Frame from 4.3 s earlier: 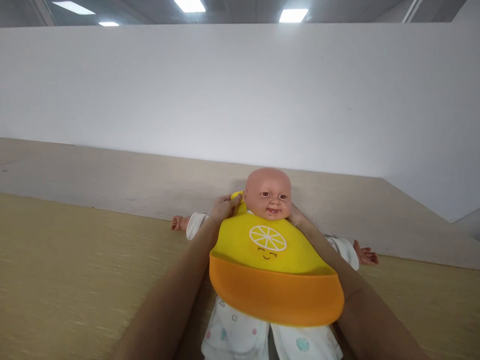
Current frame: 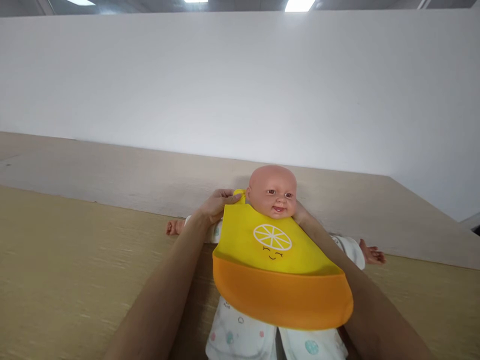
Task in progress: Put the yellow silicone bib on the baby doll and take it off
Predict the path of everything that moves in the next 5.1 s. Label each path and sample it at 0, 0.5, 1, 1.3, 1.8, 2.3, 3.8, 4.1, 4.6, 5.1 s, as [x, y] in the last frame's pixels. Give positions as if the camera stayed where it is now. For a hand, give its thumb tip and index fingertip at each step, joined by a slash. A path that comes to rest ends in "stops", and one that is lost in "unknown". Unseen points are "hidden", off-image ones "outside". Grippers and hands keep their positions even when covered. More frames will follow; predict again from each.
yellow silicone bib with orange pocket: [276, 263] [276, 263] [276, 262] [277, 266] [273, 264] [272, 263] [272, 257] [271, 256] [276, 259] [273, 245]
baby doll in white pajamas: [275, 285] [275, 285] [275, 285] [278, 285] [276, 282] [276, 283] [275, 293] stops
left hand: [245, 199]/[243, 201] [243, 199]/[238, 198] [244, 198]/[239, 198] [247, 199]/[247, 193] [249, 194]/[249, 193] [246, 200]/[252, 197] [246, 205]/[248, 203] [245, 205]/[246, 202] [241, 223]/[242, 213] [241, 218]/[241, 213]

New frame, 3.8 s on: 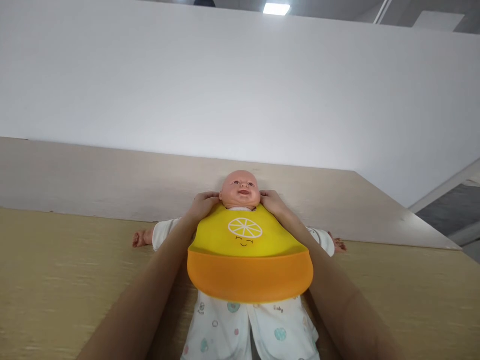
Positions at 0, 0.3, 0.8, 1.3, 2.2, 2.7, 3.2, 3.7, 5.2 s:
yellow silicone bib with orange pocket: [247, 251] [246, 250] [247, 250] [245, 237] [243, 243] stops
left hand: [222, 202]/[225, 200] [221, 202]/[224, 200] [215, 218]/[216, 209] [215, 214]/[216, 210] [211, 215]/[214, 216] [189, 227]/[196, 215] [173, 246]/[183, 235] [183, 332]/[198, 316] [178, 342]/[188, 337]
right hand: [258, 201]/[252, 201] [258, 200]/[254, 203] [273, 216]/[268, 209] [268, 214]/[264, 206] [274, 214]/[269, 207] [303, 227]/[293, 218] [308, 246]/[300, 233] [316, 303]/[299, 274] [307, 348]/[294, 308]

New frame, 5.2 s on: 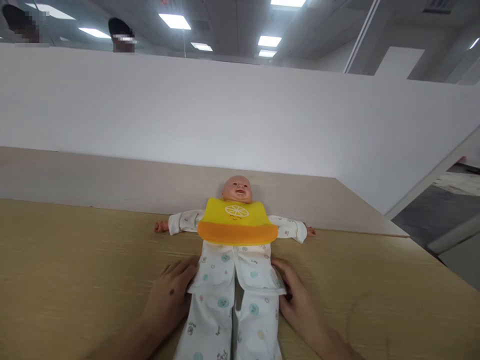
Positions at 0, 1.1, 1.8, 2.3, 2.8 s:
yellow silicone bib with orange pocket: [237, 221] [235, 227] [238, 267] [279, 309] [203, 293]
baby doll in white pajamas: [237, 255] [234, 253] [237, 253] [234, 295] [244, 301]
left hand: [192, 286]/[198, 285] [218, 190]/[220, 197] [217, 207]/[227, 207] [205, 283]/[211, 262] [207, 309]/[213, 274]
right hand: [280, 293]/[271, 263] [260, 195]/[254, 197] [263, 211]/[257, 209] unknown

